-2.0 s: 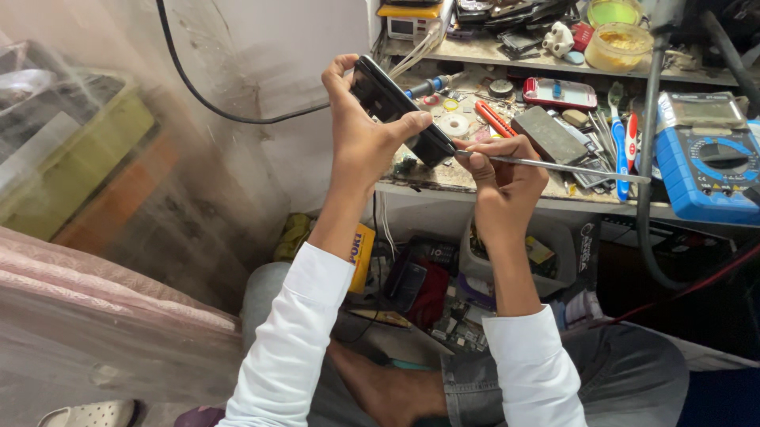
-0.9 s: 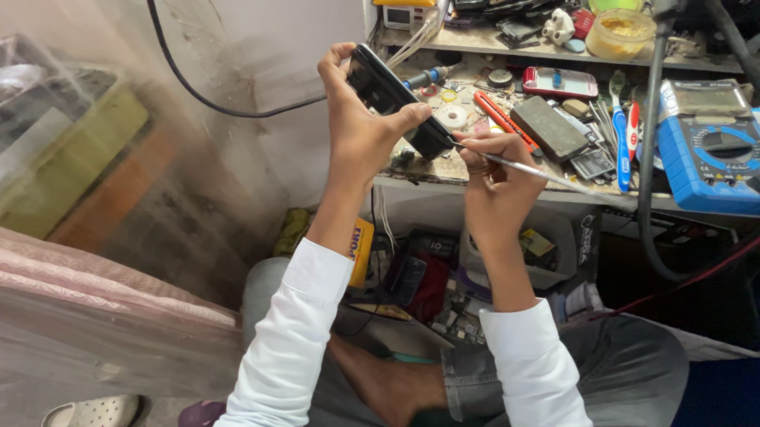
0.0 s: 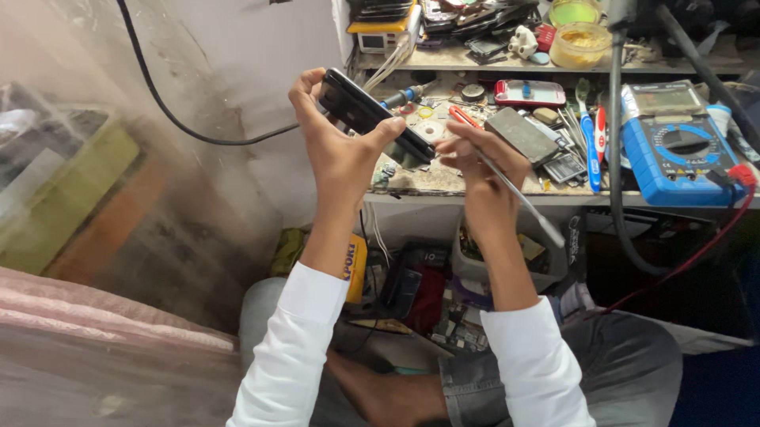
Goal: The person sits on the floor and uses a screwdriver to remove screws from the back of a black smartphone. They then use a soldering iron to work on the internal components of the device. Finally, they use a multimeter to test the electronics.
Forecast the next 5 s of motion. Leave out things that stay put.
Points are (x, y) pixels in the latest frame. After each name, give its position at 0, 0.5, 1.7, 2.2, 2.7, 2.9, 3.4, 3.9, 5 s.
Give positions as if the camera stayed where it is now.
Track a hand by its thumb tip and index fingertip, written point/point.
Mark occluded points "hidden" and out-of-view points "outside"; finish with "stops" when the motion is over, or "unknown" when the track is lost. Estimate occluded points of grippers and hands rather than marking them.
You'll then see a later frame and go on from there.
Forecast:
black smartphone: (378, 116) (406, 132) (422, 146) (419, 148) (427, 149) (425, 152) (425, 158) (520, 137) (640, 125)
phone back cover: (370, 122) (398, 141) (410, 155) (409, 157) (418, 159) (416, 162) (412, 165) (395, 171) (477, 106)
metal pry tool: (508, 184) (509, 227) (584, 242) (586, 220) (585, 204) (574, 271) (529, 261) (573, 266) (659, 280)
left hand: (400, 119)/(320, 70) (436, 140)/(350, 76) (405, 135)/(365, 113) (399, 135)/(364, 114) (414, 134)/(381, 110) (413, 140)/(374, 112) (434, 161)/(366, 101) (411, 165)/(358, 107) (468, 91)/(442, 52)
right hand: (456, 137)/(450, 122) (459, 177)/(466, 161) (507, 197)/(514, 189) (504, 186)/(507, 184) (519, 186)/(498, 181) (571, 200)/(548, 176) (477, 209)/(470, 186) (573, 168)/(548, 176) (701, 197)/(661, 173)

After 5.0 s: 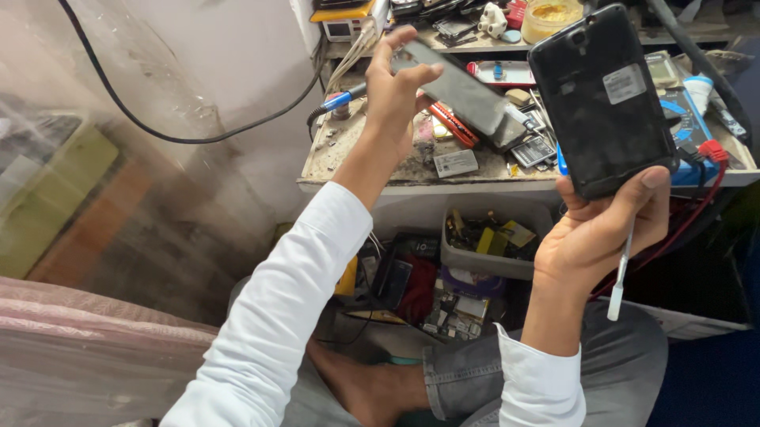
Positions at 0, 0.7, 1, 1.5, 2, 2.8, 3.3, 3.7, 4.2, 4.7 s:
black smartphone: (601, 102) (587, 107) (449, 133) (347, 186) (344, 186) (345, 185) (344, 186) (324, 188) (369, 202) (406, 221)
phone back cover: (457, 90) (477, 113) (493, 110) stops
metal pry tool: (622, 263) (618, 258) (547, 259) (443, 243) (426, 246) (434, 232) (434, 230) (437, 233) (521, 143) (425, 118)
left hand: (437, 76)/(412, 36) (461, 82)/(447, 70) (361, 125)/(421, 107) (290, 177)/(318, 143) (285, 177)/(310, 142) (263, 183)/(319, 147) (256, 190)/(320, 145) (280, 181)/(293, 155) (330, 187)/(355, 174) (366, 201)/(388, 182)
right hand: (660, 175)/(628, 152) (652, 165)/(612, 150) (514, 164)/(480, 166) (392, 215)/(377, 225) (380, 228)/(371, 228) (391, 224)/(382, 235) (391, 224)/(382, 237) (398, 212)/(388, 205) (507, 152)/(532, 192) (432, 147)/(457, 137)

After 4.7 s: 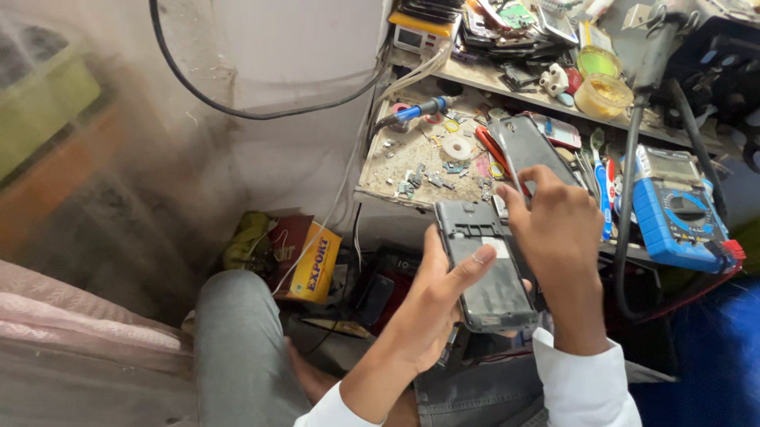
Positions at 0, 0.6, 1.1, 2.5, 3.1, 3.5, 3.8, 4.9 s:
black smartphone: (484, 264) (453, 235) (452, 225) (459, 170) (464, 181) stops
metal pry tool: (509, 160) (494, 168) (494, 168) hidden hidden hidden hidden hidden
silver precision screwdriver: hidden hidden hidden (607, 266) (568, 254) (543, 213) (538, 204) (471, 93)
left hand: (485, 247)/(476, 222) (462, 247)/(457, 227) (480, 267)/(458, 222) (484, 219)/(452, 183) (458, 227)/(448, 191) (465, 228)/(450, 196) (461, 227)/(448, 195) (457, 232)/(445, 202)
right hand: (500, 188)/(522, 183) (563, 160)/(570, 159) (605, 199)/(607, 183) (553, 256)/(556, 244) (532, 249)/(546, 228) (498, 208)/(562, 174) (498, 208)/(620, 181) (459, 101)/(496, 52)

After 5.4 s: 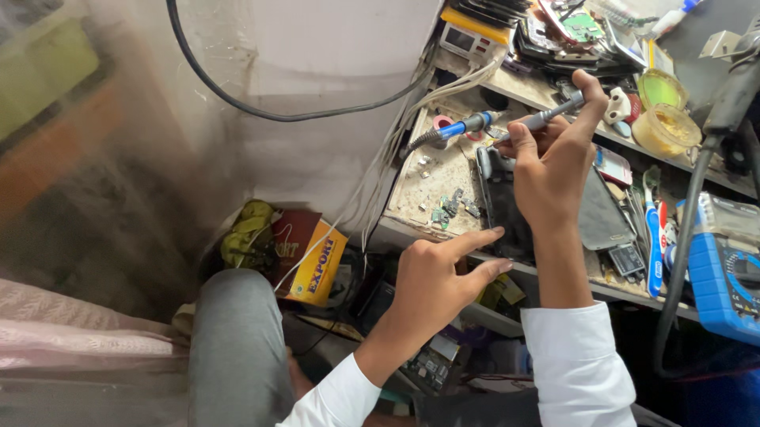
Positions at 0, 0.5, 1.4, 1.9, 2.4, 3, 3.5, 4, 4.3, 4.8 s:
black smartphone: (500, 202) (500, 202) (496, 189) (516, 192) stops
silver precision screwdriver: (538, 120) (525, 119) (531, 114) (525, 107) (520, 111) (538, 107) (537, 115) stops
left hand: (510, 265)/(499, 230) (509, 266)/(499, 232) (520, 261)/(514, 231) (501, 263)/(524, 244) (503, 262)/(529, 237) (513, 260)/(533, 240) (518, 262)/(533, 244) (517, 261)/(530, 245) stops
right hand: (516, 122)/(572, 80) (507, 120)/(553, 80) (515, 117)/(558, 70) (504, 115)/(540, 55) (505, 120)/(547, 58) (512, 119)/(560, 51) (511, 131)/(566, 59) (509, 133)/(570, 58) (521, 131)/(569, 59) (513, 129)/(563, 62)

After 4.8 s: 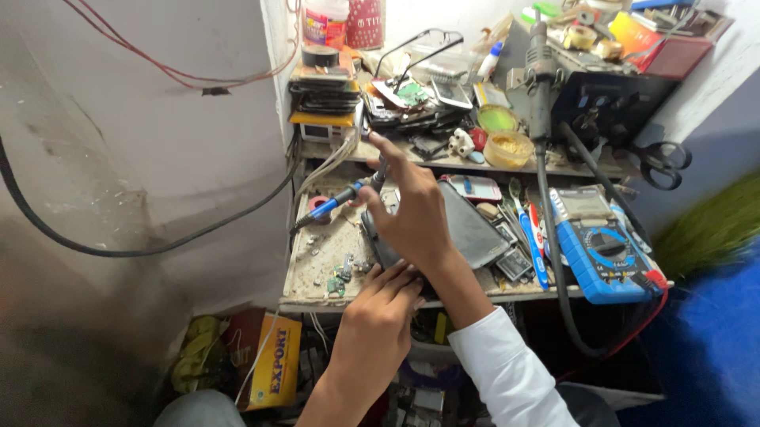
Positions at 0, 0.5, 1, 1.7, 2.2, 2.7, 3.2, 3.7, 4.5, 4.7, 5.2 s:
silver precision screwdriver: (379, 178) (378, 179) (378, 178) (371, 178) (370, 176) (377, 174) (398, 160) (504, 214) (441, 278) (437, 276) (427, 280)
left hand: (412, 303)/(417, 286) (412, 301)/(417, 282) (411, 301)/(417, 281) (408, 300)/(415, 279) (408, 298)/(412, 279) (407, 300)/(412, 280) (406, 300)/(410, 281) (409, 300)/(401, 273) (408, 309)/(396, 270) stops
right hand: (368, 194)/(377, 137) (371, 192)/(375, 137) (372, 187)/(375, 135) (361, 181)/(366, 138) (366, 183)/(364, 134) (366, 185)/(369, 133) (395, 172)/(411, 121) (498, 216)/(549, 183) (427, 288)/(470, 243) (426, 286)/(466, 240) (406, 284)/(425, 258)

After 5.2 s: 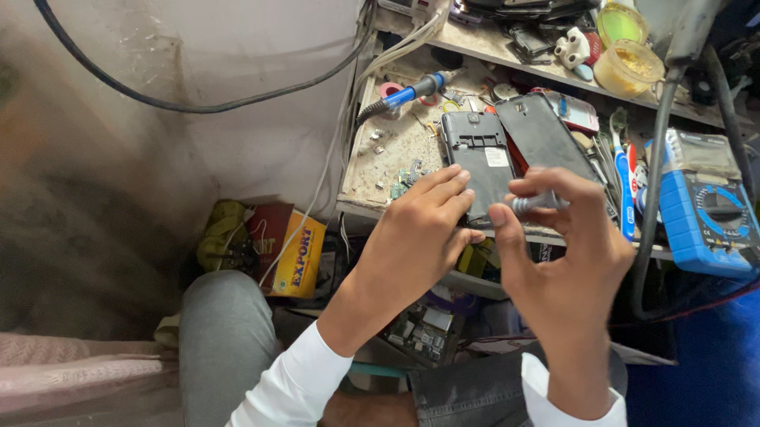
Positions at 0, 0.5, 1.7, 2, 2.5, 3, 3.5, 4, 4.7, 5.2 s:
silver precision screwdriver: (527, 204) (501, 204) (495, 215) (498, 207) (500, 195) (508, 199) (497, 209) hidden hidden hidden
right hand: (495, 205)/(535, 177) (492, 216)/(477, 197) (492, 221)/(480, 203) (488, 229)/(462, 206) (482, 211)/(491, 194) (492, 216)/(515, 186) (499, 219)/(486, 196) (479, 227)/(505, 213) (497, 222)/(509, 207) (482, 225)/(502, 209)

